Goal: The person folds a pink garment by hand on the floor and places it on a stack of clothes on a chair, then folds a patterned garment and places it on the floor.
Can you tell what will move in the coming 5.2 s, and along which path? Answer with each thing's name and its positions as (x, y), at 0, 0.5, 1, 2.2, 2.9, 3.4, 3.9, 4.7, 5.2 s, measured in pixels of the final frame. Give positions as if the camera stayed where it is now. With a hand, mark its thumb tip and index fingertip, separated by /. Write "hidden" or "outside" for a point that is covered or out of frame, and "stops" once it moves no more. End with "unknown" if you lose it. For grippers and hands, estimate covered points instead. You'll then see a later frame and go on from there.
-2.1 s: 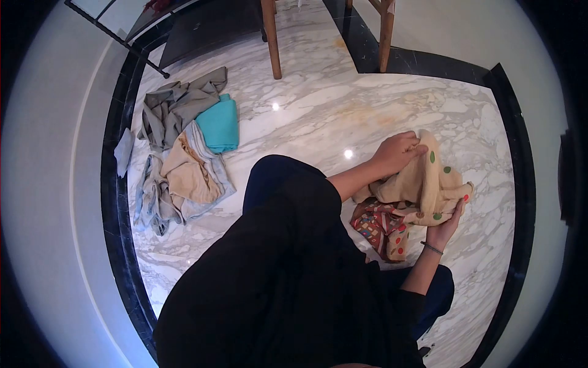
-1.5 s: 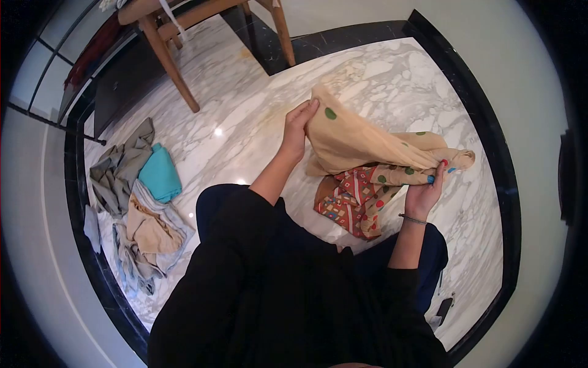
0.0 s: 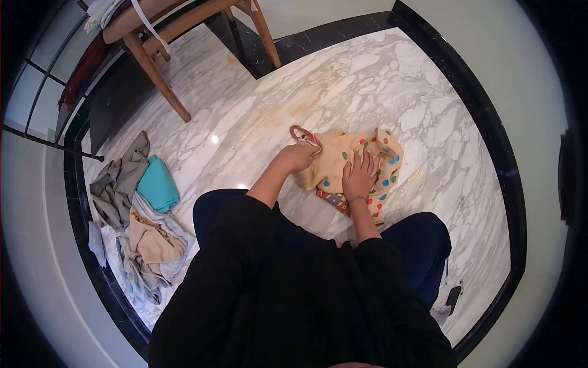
beige polka-dot garment with red patterned border: (342, 166) (369, 164) (363, 165) stops
left hand: (307, 159)/(317, 152) (322, 169)/(319, 160) (324, 169)/(320, 159) (324, 168)/(319, 159) (333, 150)/(333, 134) (338, 161)/(339, 156) (328, 164)/(327, 155) (334, 162)/(333, 155) (322, 173)/(322, 169)
right hand: (350, 165)/(358, 151) (350, 145)/(356, 140) stops

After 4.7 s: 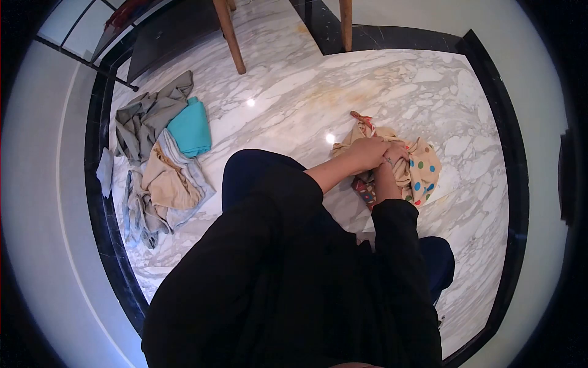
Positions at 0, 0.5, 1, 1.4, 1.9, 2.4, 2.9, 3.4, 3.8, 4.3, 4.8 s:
left hand: (382, 160)/(383, 153) (367, 166)/(367, 163) (376, 158)/(377, 152) (371, 164)/(369, 161) (371, 165)/(370, 162) (380, 166)/(382, 163) (378, 173)/(377, 168) (374, 176)/(373, 168) (370, 175)/(369, 169) (380, 161)/(382, 157) (365, 176)/(364, 171)

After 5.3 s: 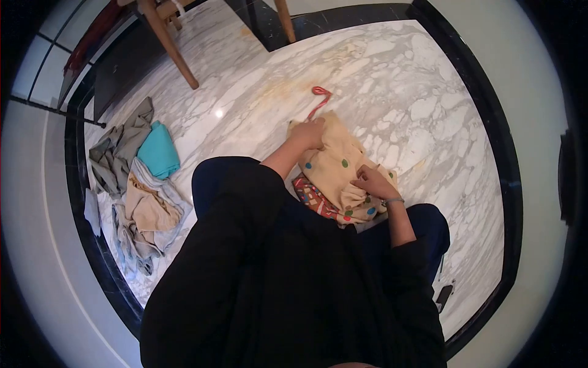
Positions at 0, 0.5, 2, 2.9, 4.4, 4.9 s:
beige polka-dot garment with red patterned border: (340, 170) (361, 160) (438, 235) hidden (454, 149) (470, 145)
left hand: (321, 148)/(321, 125) (344, 134)/(336, 135) (375, 213)/(381, 201) unknown
right hand: (354, 182)/(359, 173) (401, 163)/(405, 165) (511, 283)/(521, 279) unknown

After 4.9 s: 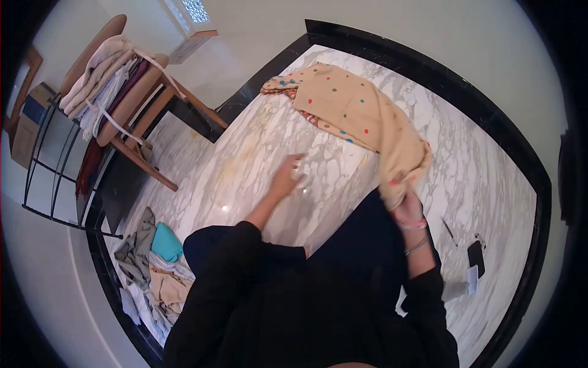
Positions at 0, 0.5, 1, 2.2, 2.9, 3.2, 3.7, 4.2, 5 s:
beige polka-dot garment with red patterned border: (358, 115) (371, 130) (407, 168) (296, 231) (335, 192) (346, 200) (348, 200) (344, 198) (341, 198)
left hand: (303, 177)/(303, 158) (348, 175)/(352, 157) (354, 168)/(357, 156) (149, 249)/(143, 219) (311, 188)/(309, 182) (304, 218)/(306, 204) (304, 202)/(305, 197) (274, 183)/(279, 176) (272, 191)/(272, 194)
right hand: (411, 178)/(400, 170) (482, 207)/(476, 199) (514, 265)/(523, 252) (456, 133)/(455, 130) (374, 128)/(385, 117) (460, 157)/(468, 151) (464, 177)/(470, 171) (457, 160)/(461, 151) (456, 150)/(458, 140)

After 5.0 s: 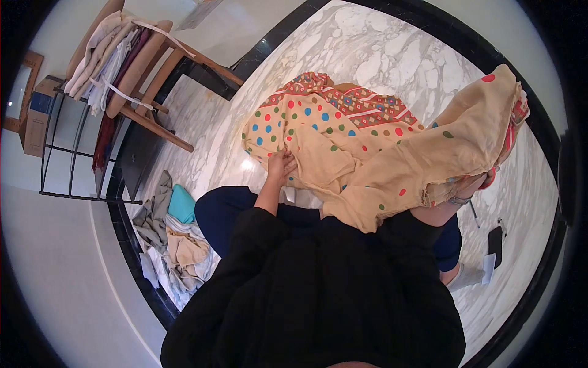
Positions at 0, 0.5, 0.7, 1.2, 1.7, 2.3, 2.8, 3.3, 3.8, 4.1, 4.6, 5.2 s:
beige polka-dot garment with red patterned border: (358, 158) (359, 158) (359, 158) (355, 154) (327, 154) (329, 164) (328, 171) (322, 176) (269, 149) (244, 167) (257, 160) (41, 83)
left hand: (287, 148)/(288, 152) (281, 144)/(284, 145) (285, 147)/(287, 142) (287, 143)/(286, 127) (274, 125)/(273, 110) (286, 143)/(283, 129) (294, 146)/(279, 140) (282, 141)/(276, 126) (109, 191)/(115, 179) (91, 227)/(93, 217) (117, 116)/(131, 108) unknown
right hand: (492, 118)/(495, 106) (495, 107)/(496, 93) (494, 106)/(494, 91) (484, 85)/(477, 66) (343, 100)/(329, 87) (315, 112)/(311, 105) (291, 130)/(294, 123) (286, 146)/(285, 131) (313, 147)/(314, 115) (310, 155)/(307, 134) (413, 15)/(405, 16) unknown

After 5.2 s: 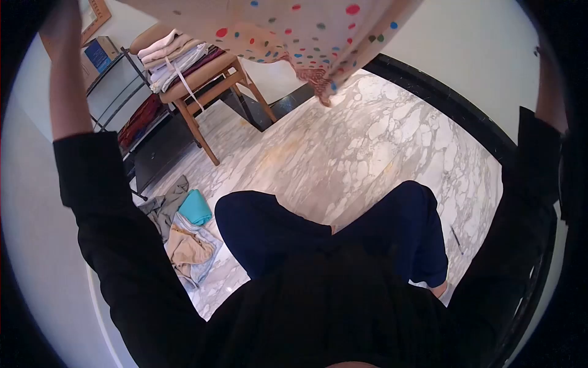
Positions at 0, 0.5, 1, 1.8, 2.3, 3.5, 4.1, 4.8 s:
beige polka-dot garment with red patterned border: (299, 32) (351, 122) (343, 138) (334, 156) (334, 162) (337, 139) (335, 159) (335, 156)

